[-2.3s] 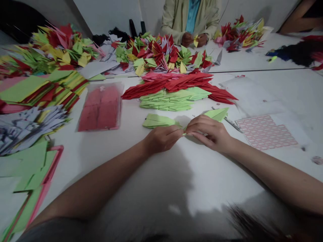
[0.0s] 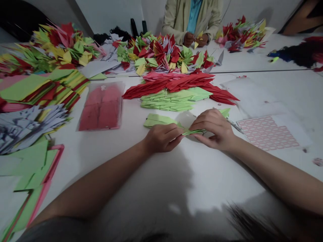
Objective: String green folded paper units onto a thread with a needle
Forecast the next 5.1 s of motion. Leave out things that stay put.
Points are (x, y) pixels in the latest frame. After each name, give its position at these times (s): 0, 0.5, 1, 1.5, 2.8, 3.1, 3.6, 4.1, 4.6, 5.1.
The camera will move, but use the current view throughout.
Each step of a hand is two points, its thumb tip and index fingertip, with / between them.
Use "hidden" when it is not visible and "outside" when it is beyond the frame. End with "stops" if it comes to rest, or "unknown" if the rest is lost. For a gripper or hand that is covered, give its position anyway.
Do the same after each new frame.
bunch of green folded paper units: (191, 132) (189, 133) (191, 133) (184, 120) (188, 127) (189, 122) (190, 123) (189, 123) (188, 124) (186, 128)
left hand: (181, 137)/(183, 134) (183, 138)/(183, 136) (182, 135)/(185, 131) (171, 124)/(176, 119) (181, 134)/(187, 128) (178, 129)/(182, 124) (178, 129)/(182, 125) (176, 128)/(181, 123) (176, 126)/(180, 124) (178, 129)/(180, 129)
right hand: (193, 135)/(192, 131) (197, 134)/(194, 133) (191, 139)/(195, 129) (194, 130)/(198, 103) (195, 129)/(192, 129) (204, 120)/(202, 120) (198, 126)/(197, 120) (198, 127)/(199, 118) (198, 127)/(196, 122) (194, 132)/(192, 129)

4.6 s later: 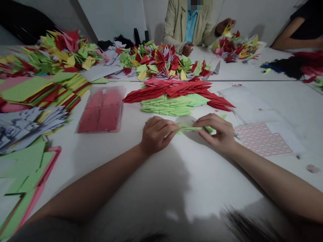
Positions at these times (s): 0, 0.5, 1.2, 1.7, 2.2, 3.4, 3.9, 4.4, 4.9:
bunch of green folded paper units: (187, 128) (184, 133) (186, 134) (185, 131) (184, 131) (179, 130) (185, 133) (187, 132) (182, 128)
left hand: (175, 131)/(179, 129) (177, 134)/(179, 134) (183, 136)/(182, 138) (180, 135)/(178, 136) (181, 133)/(178, 136) (177, 128)/(176, 130) (181, 134)/(184, 132) (178, 133)/(181, 130) (176, 129)/(178, 127)
right hand: (197, 132)/(195, 127) (193, 137)/(191, 134) (195, 136)/(196, 135) (196, 136)/(195, 128) (199, 132)/(195, 130) (199, 127)/(199, 127) (193, 135)/(192, 131) (195, 132)/(194, 130) (195, 130)/(194, 128)

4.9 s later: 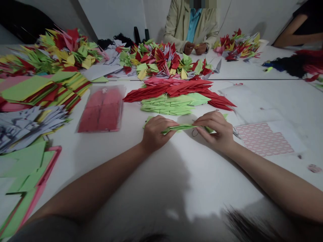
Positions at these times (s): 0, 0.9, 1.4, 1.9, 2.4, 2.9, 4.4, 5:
bunch of green folded paper units: (183, 128) (189, 138) (186, 132) (185, 136) (185, 137) (185, 140) (192, 136) (191, 133)
left hand: (176, 129)/(178, 126) (184, 140)/(182, 139) (179, 135)/(178, 134) (179, 137)/(184, 134) (180, 140)/(186, 135) (182, 142)/(186, 138) (181, 140)/(182, 137) (180, 136)/(180, 134)
right hand: (196, 129)/(194, 127) (189, 141)/(188, 138) (196, 132)/(196, 131) (193, 138)/(189, 135) (193, 139)/(189, 138) (192, 141)/(187, 139) (190, 140)/(192, 133) (192, 136)/(195, 132)

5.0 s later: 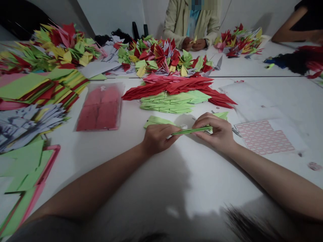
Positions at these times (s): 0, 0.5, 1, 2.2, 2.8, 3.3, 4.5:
bunch of green folded paper units: (191, 131) (185, 131) (185, 131) (183, 137) (183, 138) (190, 128) (188, 132)
left hand: (179, 134)/(180, 132) (181, 132)/(177, 133) (176, 122)/(174, 132) (181, 137)/(181, 135) (181, 139)/(183, 135) (176, 133)/(184, 129) (181, 134)/(185, 133)
right hand: (192, 134)/(195, 130) (196, 129)/(191, 126) (194, 131)/(188, 126) (189, 139)/(187, 137) (189, 139)/(186, 137) (196, 129)/(196, 126) (193, 136)/(193, 133)

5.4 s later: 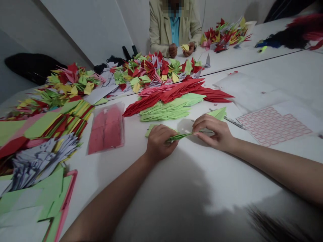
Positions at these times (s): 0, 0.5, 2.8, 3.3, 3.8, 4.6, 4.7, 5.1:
bunch of green folded paper units: (181, 136) (182, 134) (189, 135) (189, 134) (189, 135) (187, 144) (186, 146) (193, 150)
needle with dark thread: (195, 133) (198, 135) (210, 150) stops
right hand: (195, 135)/(195, 133) (195, 142)/(194, 134) (192, 135)/(190, 135) (192, 135)/(191, 134) (191, 137)/(190, 136) (189, 146)/(189, 147) (188, 148)/(188, 150) (197, 156)/(193, 156)

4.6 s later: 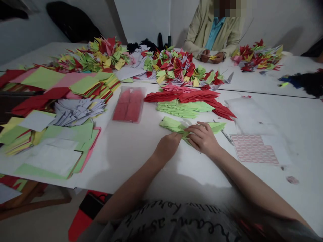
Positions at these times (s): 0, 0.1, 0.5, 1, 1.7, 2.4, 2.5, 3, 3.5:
bunch of green folded paper units: (187, 136) (186, 137) (190, 141) (193, 142) (191, 145) (184, 140) (184, 139) (182, 136) (181, 134)
needle with dark thread: (200, 146) (200, 146) (200, 146) (200, 146) (200, 146) (191, 153) (192, 153) (195, 147) (191, 145)
left hand: (178, 139)/(181, 138) (179, 140)/(180, 141) (184, 146)/(185, 145) (182, 146)/(187, 142) (183, 147)/(183, 147) (171, 140)/(177, 138) (171, 140)/(177, 138) (171, 136)/(174, 133) (168, 134)/(173, 131)
right hand: (188, 138)/(187, 139) (187, 139)/(186, 140) (191, 145)/(189, 144) (198, 145)/(197, 144) (195, 148)/(192, 146) (197, 144)/(195, 141) (198, 142)/(196, 141) (203, 135)/(200, 134) (189, 156)/(188, 161)

